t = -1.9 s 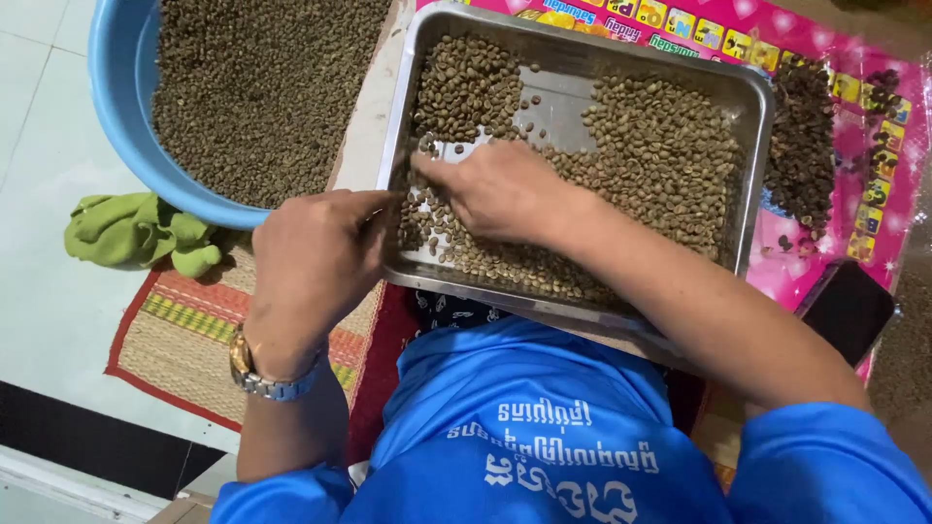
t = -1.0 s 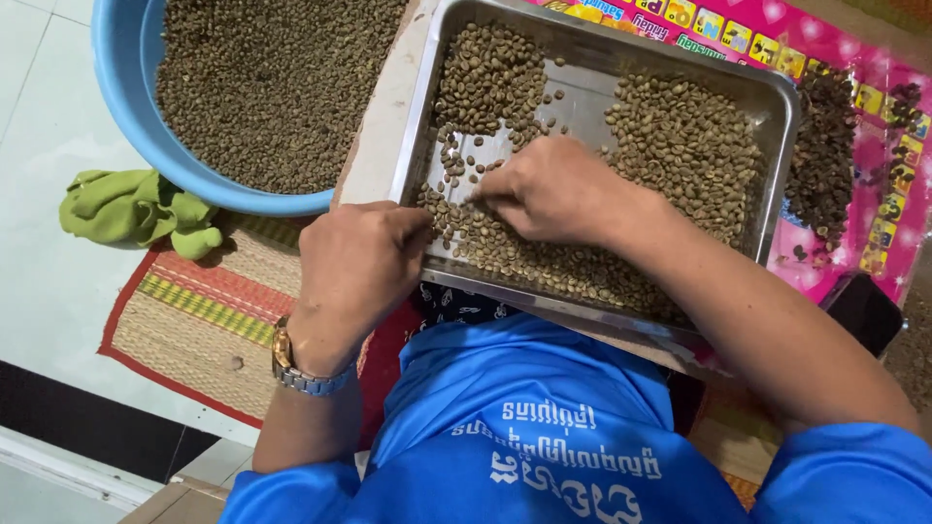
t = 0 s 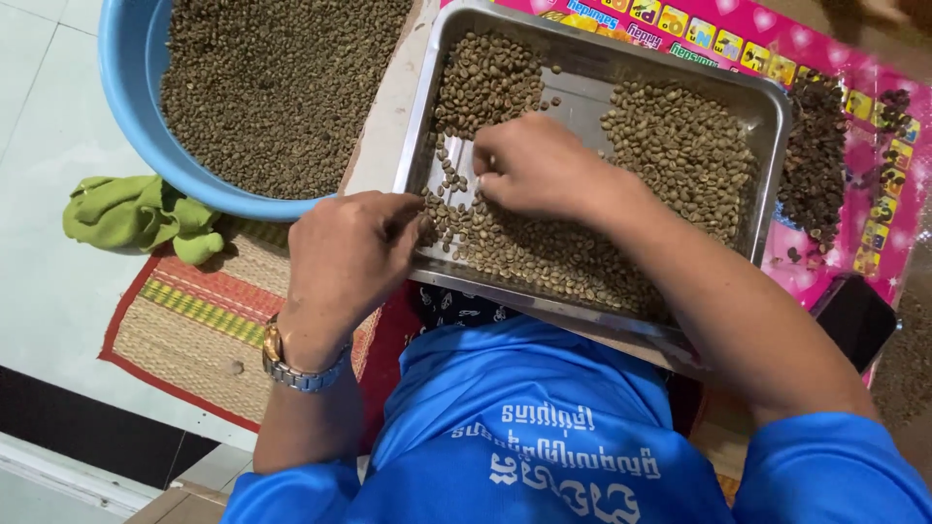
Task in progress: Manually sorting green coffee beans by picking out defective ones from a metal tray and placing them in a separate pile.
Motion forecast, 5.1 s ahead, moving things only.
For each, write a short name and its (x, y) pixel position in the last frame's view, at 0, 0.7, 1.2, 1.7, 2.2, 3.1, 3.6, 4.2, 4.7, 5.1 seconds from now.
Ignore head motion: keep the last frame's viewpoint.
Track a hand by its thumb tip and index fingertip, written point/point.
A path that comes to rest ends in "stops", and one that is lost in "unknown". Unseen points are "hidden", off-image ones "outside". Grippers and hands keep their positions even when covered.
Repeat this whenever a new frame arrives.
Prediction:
small bunch of dark coffee beans: hidden hidden (578, 190) (605, 194) (582, 192) (662, 191) hidden hidden hidden hidden
left hand: (413, 224)/(416, 207) (459, 172)/(453, 172) (521, 113)/(515, 126) (464, 159)/(460, 170) (467, 174)/(467, 176) (485, 139)/(478, 140) (456, 179)/(486, 124) (433, 255)/(454, 211) (463, 271)/(466, 254) (446, 214)/(456, 218)
right hand: (497, 178)/(492, 179) (563, 93)/(573, 129) (577, 113)/(562, 153) (609, 111)/(586, 153) (612, 114)/(546, 148) (713, 120)/(641, 138) (777, 113)/(794, 66) (532, 160)/(498, 122) (492, 183)/(486, 174) (496, 177)/(497, 180)

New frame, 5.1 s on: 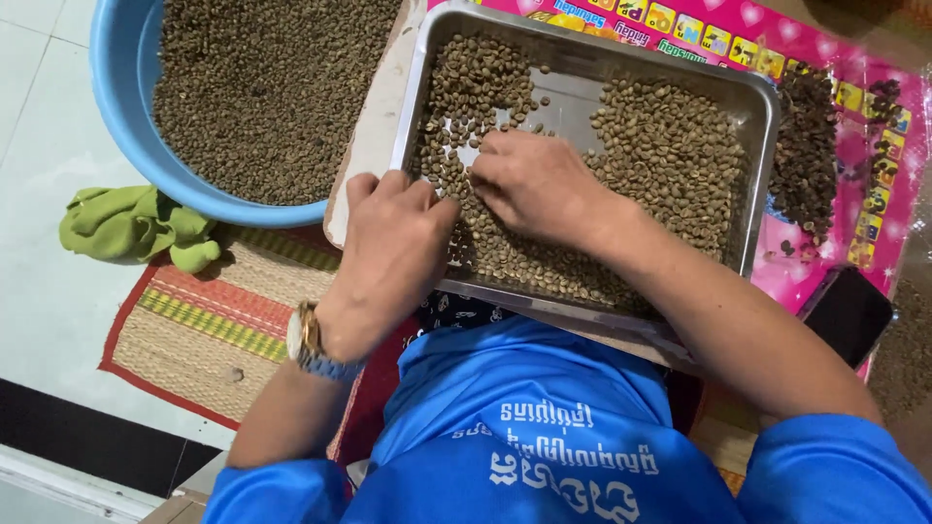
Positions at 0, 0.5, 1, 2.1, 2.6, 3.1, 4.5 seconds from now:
left hand: (435, 217)/(445, 221) (437, 190)/(441, 199) (462, 182)/(457, 181) (466, 174)/(468, 178) (467, 206)/(478, 194) (453, 168)/(470, 121) (472, 275)/(466, 272)
right hand: (486, 178)/(487, 181) (489, 183)/(480, 184) (521, 152)/(512, 134) (592, 155)/(548, 179) (794, 195)/(717, 178) (770, 149)/(792, 94) (527, 144)/(518, 135)

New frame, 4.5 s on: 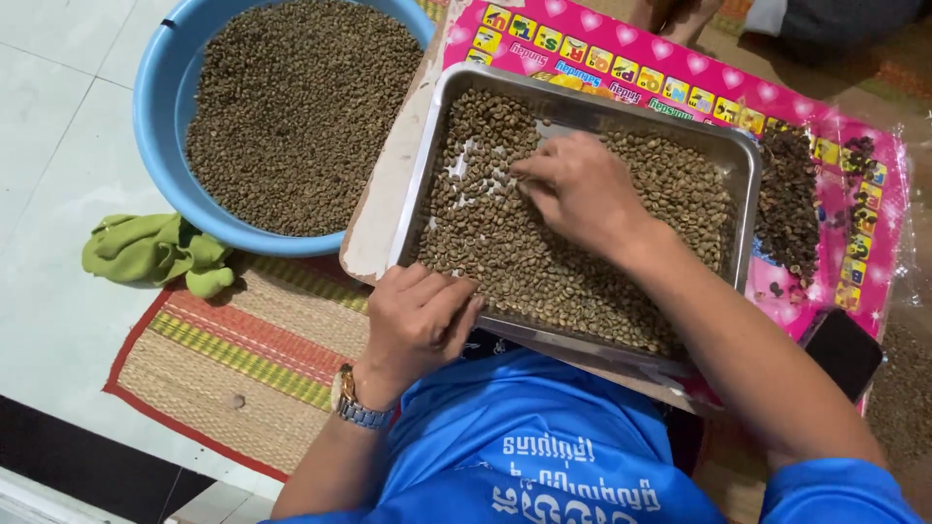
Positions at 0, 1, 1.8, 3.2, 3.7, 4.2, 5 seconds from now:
left hand: (478, 295)/(473, 292) (473, 282)/(470, 286) (477, 280)/(470, 284) stops
right hand: (529, 180)/(521, 172) (493, 152)/(495, 149) (479, 136)/(465, 114) (475, 142)/(467, 129) (492, 105)/(496, 113) (514, 126)/(491, 123) (489, 161)/(473, 164)

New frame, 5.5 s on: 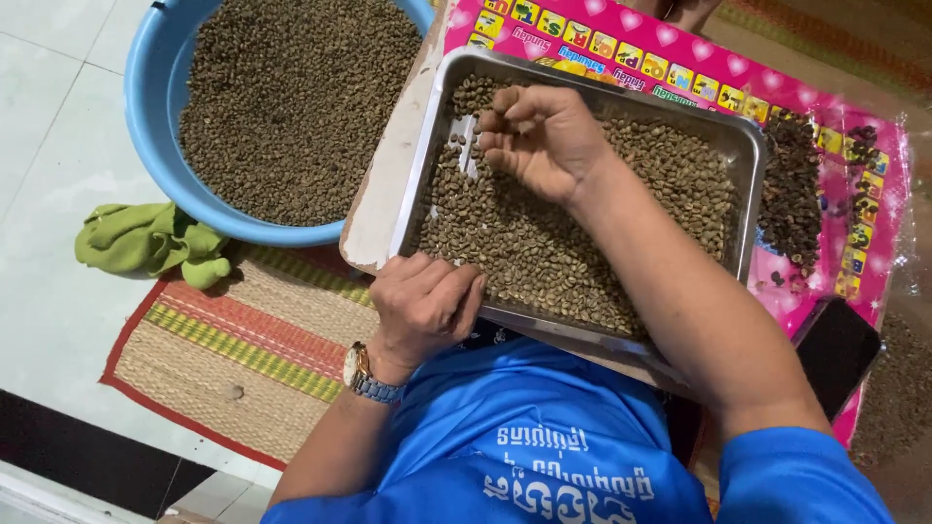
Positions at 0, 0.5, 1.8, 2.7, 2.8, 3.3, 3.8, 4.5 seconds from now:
right hand: (511, 113)/(502, 105) (463, 153)/(451, 153) (814, 182)/(820, 178) (510, 125)/(490, 110) (499, 147)/(477, 142) (482, 129)/(479, 127) (494, 106)/(486, 109) (503, 146)/(490, 141)

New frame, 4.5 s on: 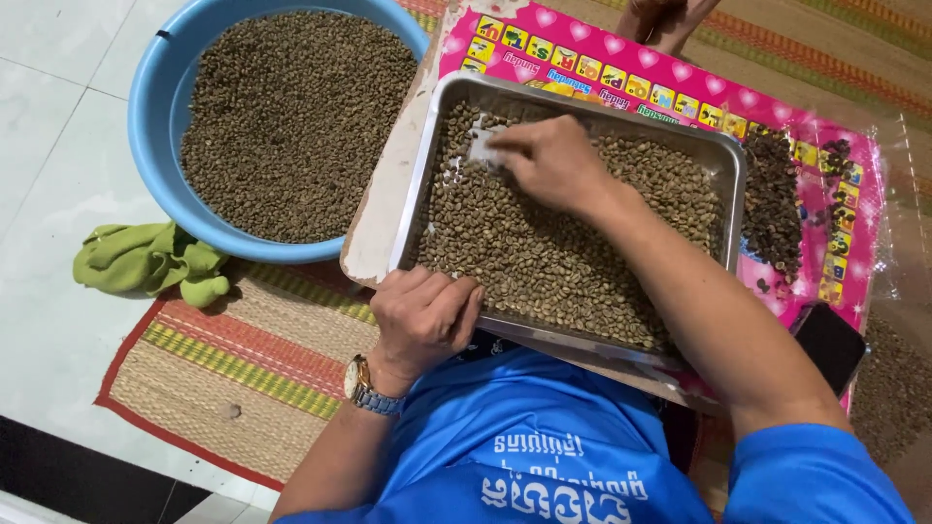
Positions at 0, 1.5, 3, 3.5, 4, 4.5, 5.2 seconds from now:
right hand: (498, 156)/(486, 152) (549, 116)/(524, 108) (481, 149)/(474, 142) (522, 169)/(523, 161) (785, 175)/(800, 144) (465, 178)/(446, 143) (504, 152)/(500, 148)

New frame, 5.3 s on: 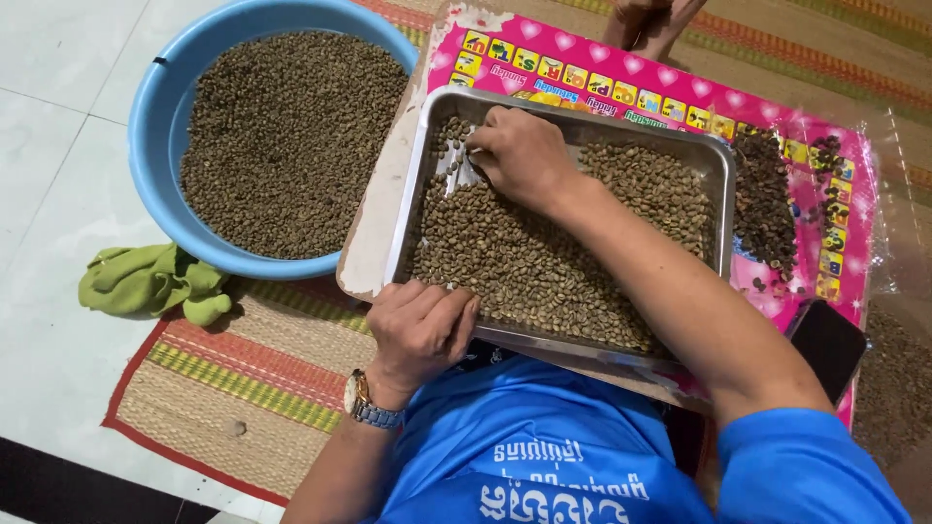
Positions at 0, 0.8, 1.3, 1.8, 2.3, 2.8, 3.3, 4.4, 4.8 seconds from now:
right hand: (478, 156)/(479, 150) (610, 153)/(606, 140) (804, 184)/(799, 170) (495, 158)/(479, 137) (500, 160)/(488, 154) (493, 148)/(477, 134) (482, 167)/(474, 157) (451, 166)/(452, 158) (478, 167)/(484, 161)

